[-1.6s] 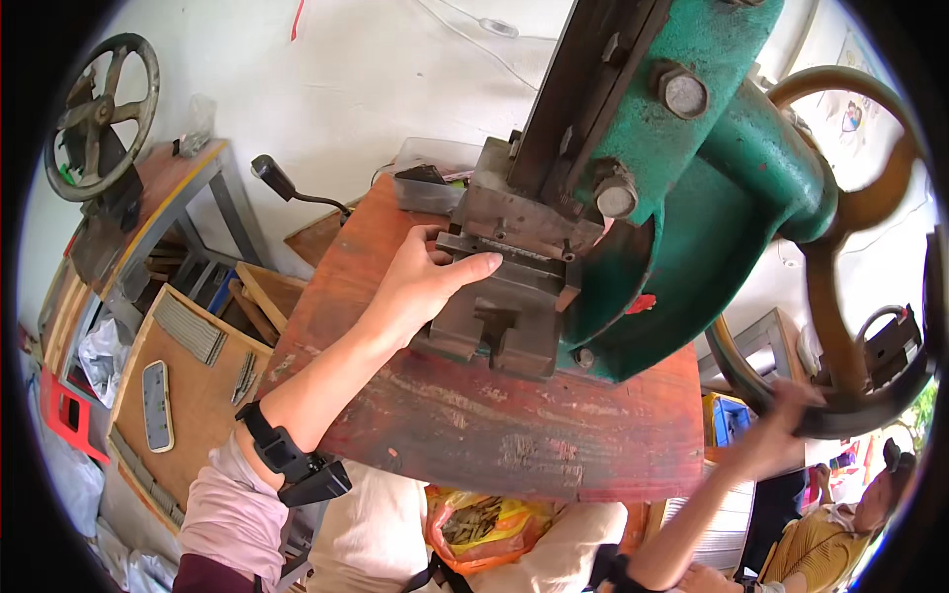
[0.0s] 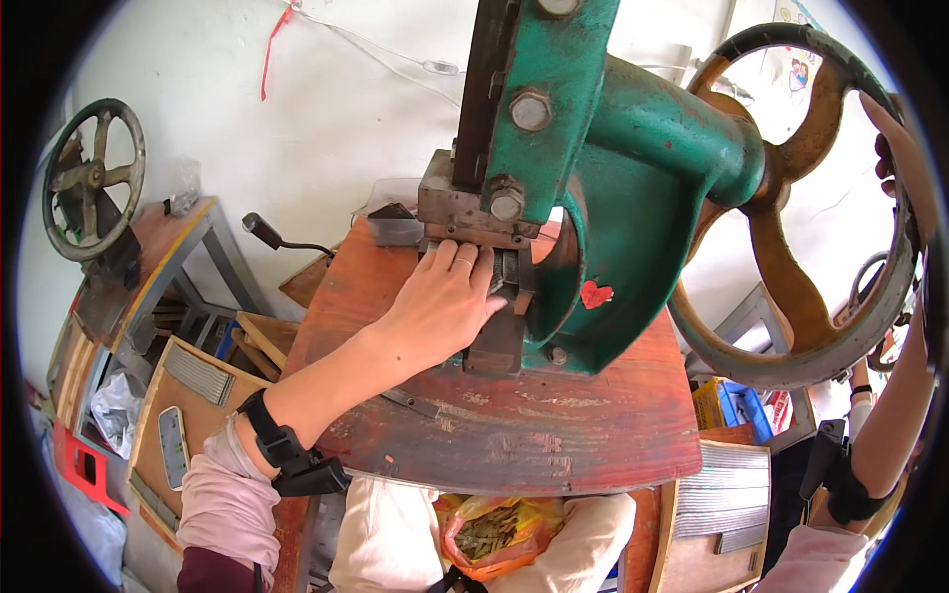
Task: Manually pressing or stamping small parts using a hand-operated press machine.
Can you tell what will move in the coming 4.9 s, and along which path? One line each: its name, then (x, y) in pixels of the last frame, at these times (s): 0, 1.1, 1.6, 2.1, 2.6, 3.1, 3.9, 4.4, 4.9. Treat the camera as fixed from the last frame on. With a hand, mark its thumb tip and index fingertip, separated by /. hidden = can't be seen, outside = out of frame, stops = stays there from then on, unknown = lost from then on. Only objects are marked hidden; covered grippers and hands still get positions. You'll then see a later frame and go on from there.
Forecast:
bunch of small metal strips: (482, 267) (482, 529) hidden hidden hidden hidden hidden hidden hidden
bunch of small metal strips: hidden hidden (205, 398) (211, 390) (213, 392) (217, 402) (470, 455) (460, 450) (461, 337)
left hand: (488, 300)/(480, 257) (475, 509)/(500, 516) (336, 486)/(347, 481) (226, 399)/(205, 382) (225, 405)/(211, 391) (224, 413)/(210, 400) (451, 475)/(452, 428) (448, 475)/(439, 396) (440, 366)/(377, 254)

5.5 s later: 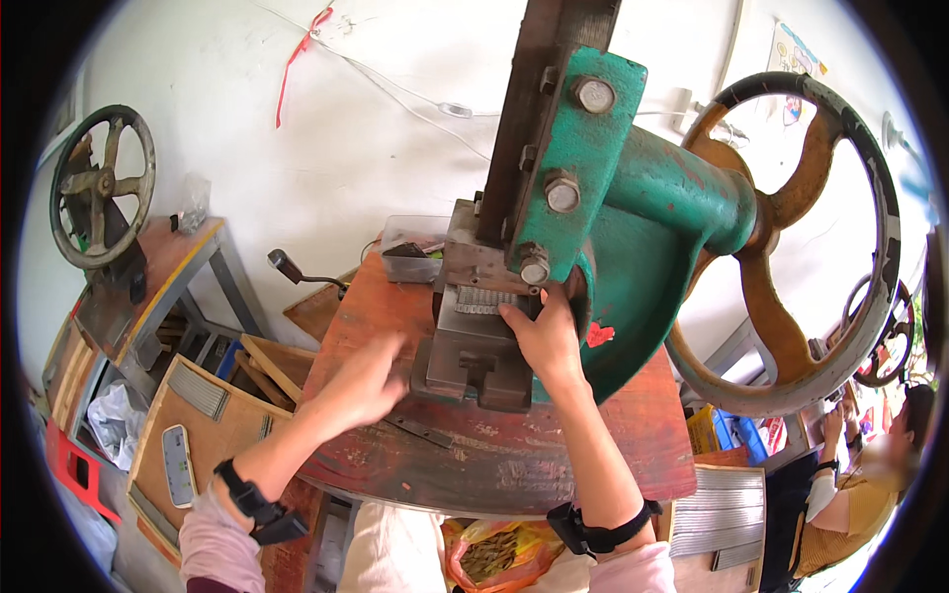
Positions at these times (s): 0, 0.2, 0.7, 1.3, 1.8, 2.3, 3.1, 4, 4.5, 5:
large spoked press handwheel: (774, 234) (774, 234) (774, 234) (774, 234) (780, 228) (779, 234) (777, 244) (777, 256) (725, 318) (612, 418)
flat metal bar with holes: (418, 431) (412, 434) (470, 316) (476, 318) (474, 313) (454, 306) (460, 311) (410, 412) (405, 414) (399, 416)
bunch of small metal strips: (485, 301) (483, 299) (487, 302) (487, 302) (487, 302) (487, 302) (487, 302) (487, 302) (496, 315) (441, 449)
left hand: (407, 381)/(405, 341) (405, 440)/(406, 421) (450, 313)/(439, 289) (460, 318)/(447, 284) (460, 318)/(446, 286) (474, 305)/(416, 279) (468, 311)/(419, 289) (416, 417)/(401, 375) (504, 349)/(499, 305) (421, 416)/(463, 421)
right hand: (505, 309)/(544, 270) (501, 308)/(538, 269) (504, 349)/(545, 300) (866, 330)/(887, 294) (832, 119)/(843, 137) unknown

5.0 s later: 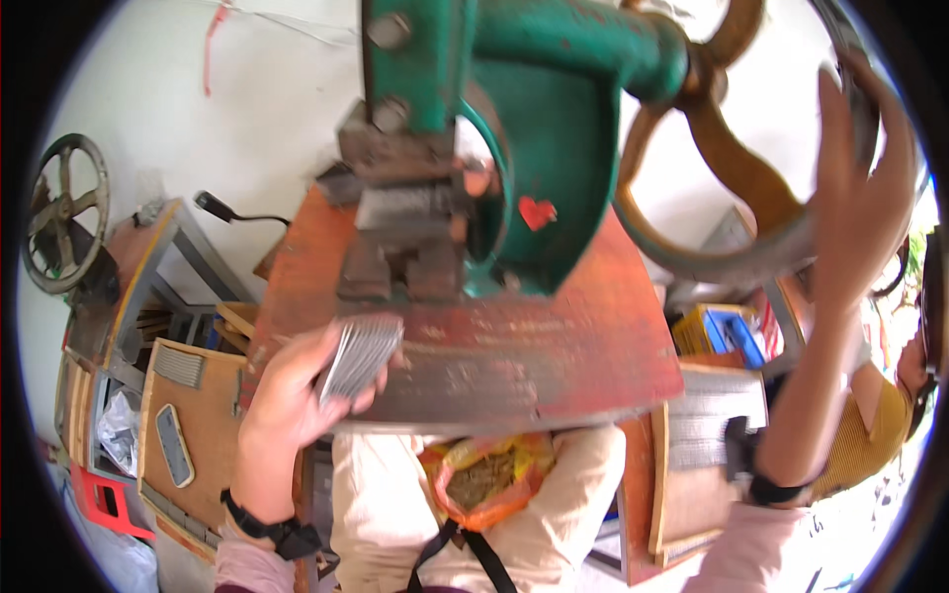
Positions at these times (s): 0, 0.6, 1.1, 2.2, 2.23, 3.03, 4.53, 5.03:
flat metal bar with holes: (339, 337) (334, 341) (334, 341) (334, 341) (334, 341) (334, 341) (334, 341) (342, 318)
bunch of small metal strips: hidden (188, 382) (196, 376) (228, 392) (229, 392) (275, 407) (409, 202) (407, 201)
left hand: (331, 321)/(387, 325) (441, 468)/(449, 479) (214, 389)/(196, 381) (237, 407)/(222, 393) (237, 406)/(223, 394) (281, 431)/(279, 389) (361, 230)/(333, 172) (330, 329)/(324, 309)
right hand: (826, 84)/(846, 64) (565, 355)/(571, 339) (562, 346)/(574, 335) (569, 342)/(581, 337) (569, 342)/(581, 336) (538, 363)/(547, 345) (426, 213)/(468, 161) (427, 211)/(467, 158)

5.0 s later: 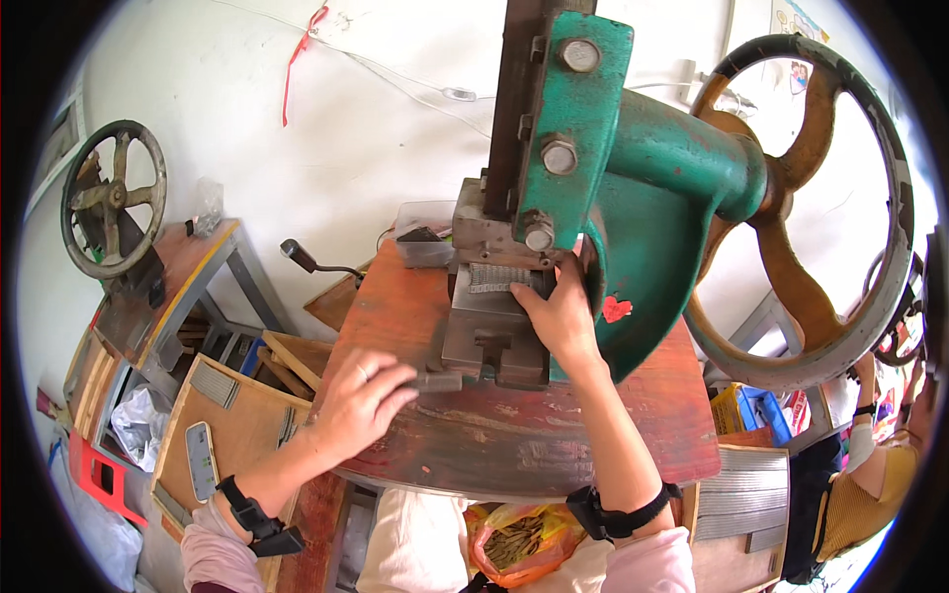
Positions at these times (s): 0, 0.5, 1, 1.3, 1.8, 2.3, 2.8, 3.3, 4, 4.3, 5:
flat metal bar with holes: (426, 382) (491, 297) (492, 300) (499, 303) (492, 307) (504, 298) (503, 301) (496, 302) (488, 299) stops
single small metal strip: hidden hidden hidden hidden hidden hidden hidden hidden hidden (437, 259) (366, 311)
left hand: (412, 391)/(409, 372) (475, 296)/(453, 266) (486, 298)/(463, 267) (487, 299)/(468, 267) (482, 307)/(459, 276) (490, 300)/(467, 268) (488, 302)/(476, 269) (488, 304)/(474, 269) (477, 296)/(466, 265) (450, 262)/(448, 248) (357, 324)/(351, 314)
right hand: (516, 288)/(557, 241) (591, 389)/(606, 323) unknown

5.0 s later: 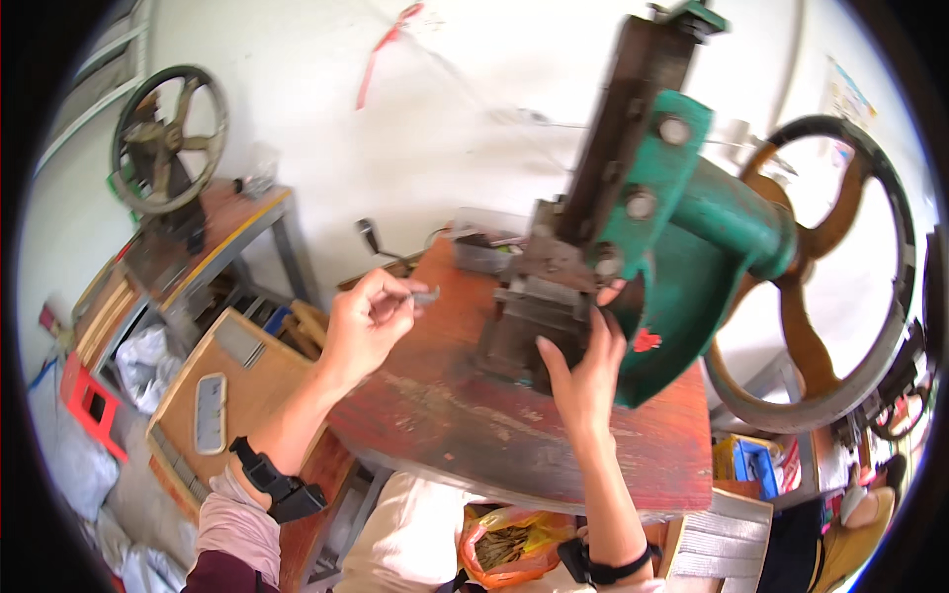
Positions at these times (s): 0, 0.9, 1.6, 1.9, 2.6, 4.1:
large spoked press handwheel: (808, 267) (808, 267) (808, 267) (808, 267) (808, 267) (822, 281)
single small metal strip: (421, 298) (168, 538) hidden hidden hidden hidden
left hand: (411, 308)/(407, 298) (179, 547)/(174, 540) outside (157, 538)/(142, 537) (522, 302)/(506, 274) (532, 303)/(485, 280)
right hand: (538, 347)/(591, 311) (389, 566)/(377, 547) (445, 537)/(431, 516) (480, 521)/(479, 500) (729, 502)/(737, 486) (804, 388)/(812, 386)

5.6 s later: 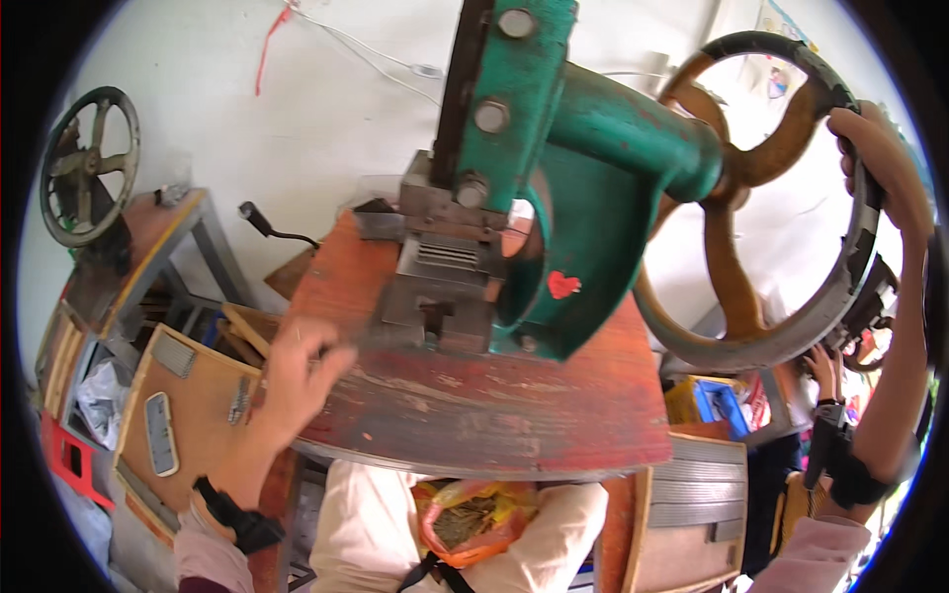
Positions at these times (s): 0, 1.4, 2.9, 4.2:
large spoked press handwheel: (746, 196) (728, 202) stops
flat metal bar with holes: (371, 339) (382, 396) stops
bunch of small metal strips: (448, 255) (421, 516) hidden hidden
bunch of small metal strips: (182, 360) hidden (176, 365) (228, 410)
left hand: (348, 359)/(330, 352) (423, 497)/(449, 502) (187, 379)/(177, 365) (229, 429)/(237, 399)
right hand: (802, 115)/(812, 135) (646, 357)/(664, 344) (582, 397)/(595, 397) (581, 403)/(585, 400)

